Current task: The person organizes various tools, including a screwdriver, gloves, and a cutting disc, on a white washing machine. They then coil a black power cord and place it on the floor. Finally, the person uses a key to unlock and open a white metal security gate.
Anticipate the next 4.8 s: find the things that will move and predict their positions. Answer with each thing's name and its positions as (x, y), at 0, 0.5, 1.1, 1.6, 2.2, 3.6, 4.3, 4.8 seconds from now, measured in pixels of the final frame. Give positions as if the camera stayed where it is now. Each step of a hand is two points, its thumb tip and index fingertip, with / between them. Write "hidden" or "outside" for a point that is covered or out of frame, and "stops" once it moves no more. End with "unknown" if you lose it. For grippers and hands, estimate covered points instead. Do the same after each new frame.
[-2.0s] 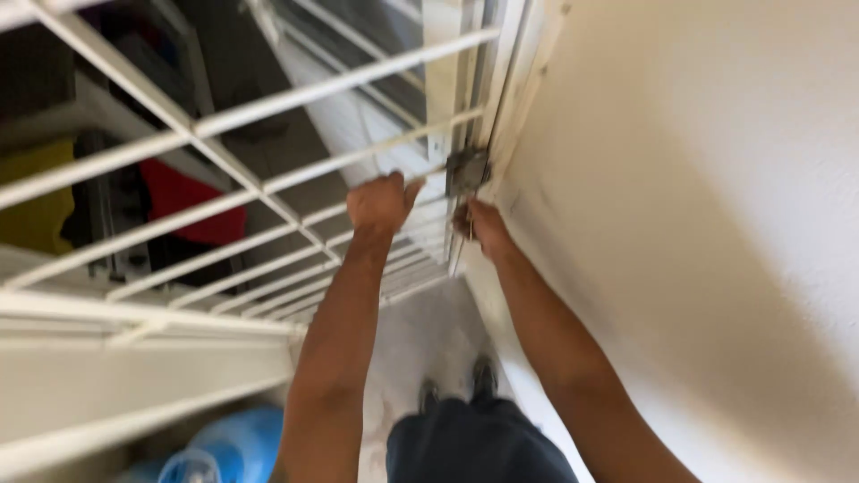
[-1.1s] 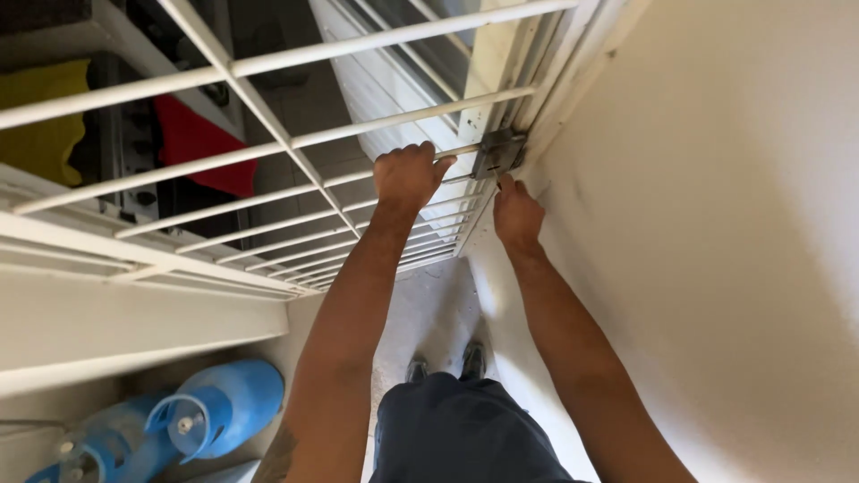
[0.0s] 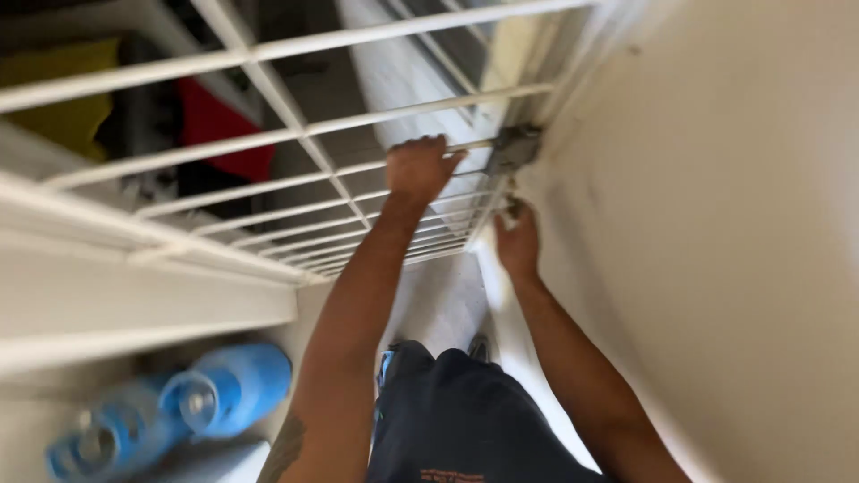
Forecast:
small bunch of keys: (511, 204) (454, 264) (398, 383) outside outside hidden hidden hidden
left hand: (461, 155)/(439, 152) (455, 205)/(467, 158) (428, 355)/(441, 343) outside outside outside outside outside
right hand: (497, 212)/(512, 200) (439, 263)/(448, 261) (386, 379)/(396, 373) outside outside outside outside outside

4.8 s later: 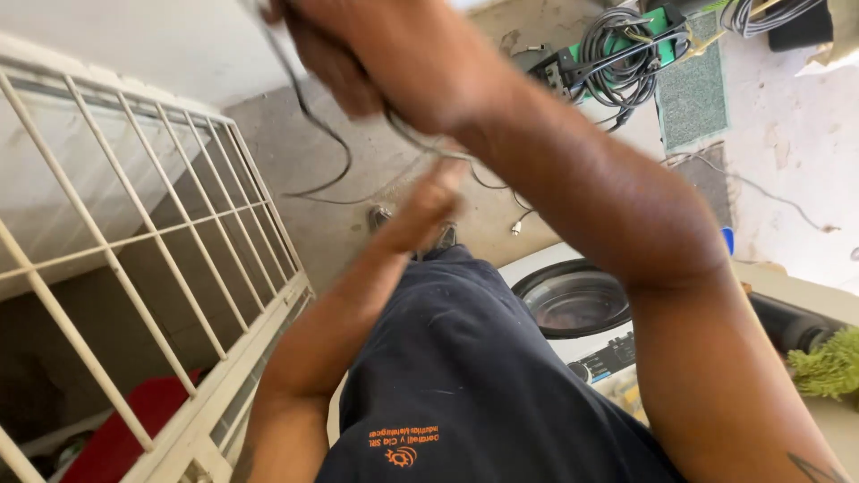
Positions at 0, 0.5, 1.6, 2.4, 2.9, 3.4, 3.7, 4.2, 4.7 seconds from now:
black power cord with white plug: (450, 158) (443, 154) (477, 137) (434, 121) (450, 119) (439, 112) (421, 122) (390, 135) (392, 123)
left hand: (446, 179)/(465, 161) (51, 104)/(101, 67) (490, 107)/(516, 136) (509, 152)/(486, 135) (527, 145)/(525, 143) (539, 181)/(509, 175) (407, 187)/(367, 169) (343, 192)/(338, 197) (384, 180)/(379, 178)
right hand: outside/(353, 59) (483, 161)/(480, 174) outside outside/(494, 25) outside/(511, 13) outside outside outside outside

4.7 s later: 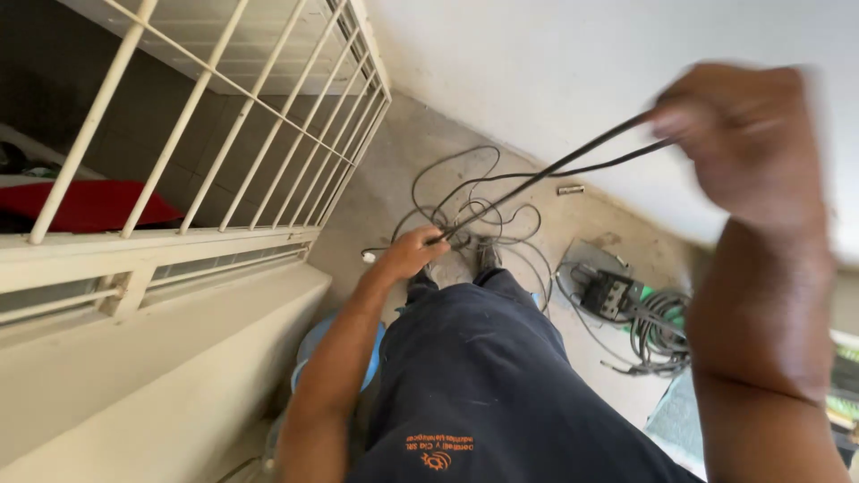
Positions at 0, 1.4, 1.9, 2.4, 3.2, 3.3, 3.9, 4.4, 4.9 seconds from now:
black power cord with white plug: (483, 208) (458, 225) (484, 240) (484, 238) (479, 210) (473, 201) (500, 211) (499, 222) (512, 222)
left hand: (446, 237)/(443, 233) (454, 225)/(454, 221) (458, 227)/(465, 220) (448, 220)/(454, 224) (347, 178)/(384, 161) (333, 195)/(356, 153) (424, 233)/(413, 214) (353, 226)/(347, 234) (442, 218)/(442, 212)
right hand: (623, 136)/(637, 149) (496, 182)/(493, 178) (515, 259)/(520, 261) (500, 255)/(500, 246) (527, 216)/(544, 226) (542, 199)/(555, 206) (551, 203)/(565, 202) (591, 215)/(597, 214) (656, 212)/(661, 217)

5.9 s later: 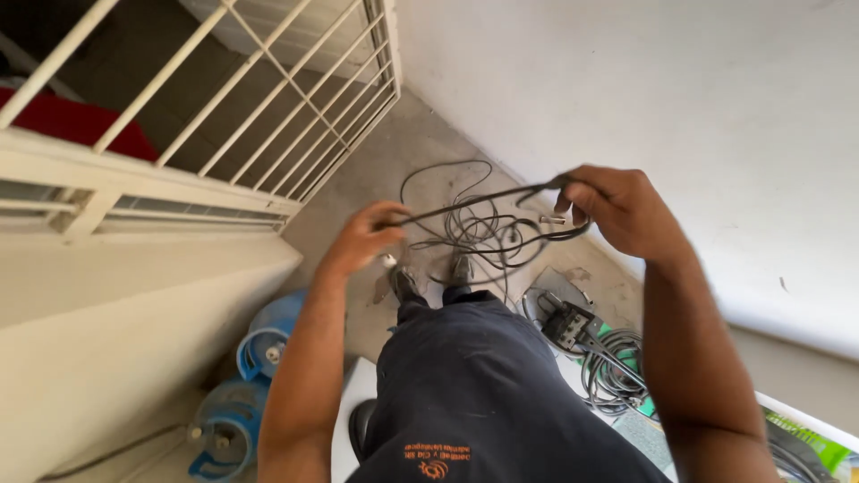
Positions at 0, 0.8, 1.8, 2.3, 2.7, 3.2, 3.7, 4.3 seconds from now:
black power cord with white plug: (481, 225) (459, 223) (493, 205) (506, 205) (439, 199) (414, 192) (432, 176) (430, 156)
left hand: (400, 232)/(403, 215) (458, 176)/(455, 213) (341, 184)/(344, 206) (462, 235)/(455, 166) outside (416, 290)/(411, 290) (400, 169)/(394, 164) (374, 191)/(377, 193)
right hand: (561, 196)/(549, 198) (496, 229)/(500, 228) (644, 129)/(628, 145) (525, 178)/(516, 189) (510, 201)/(518, 206) (446, 64)/(442, 77) (412, 152)/(408, 150) (429, 110)/(417, 115)

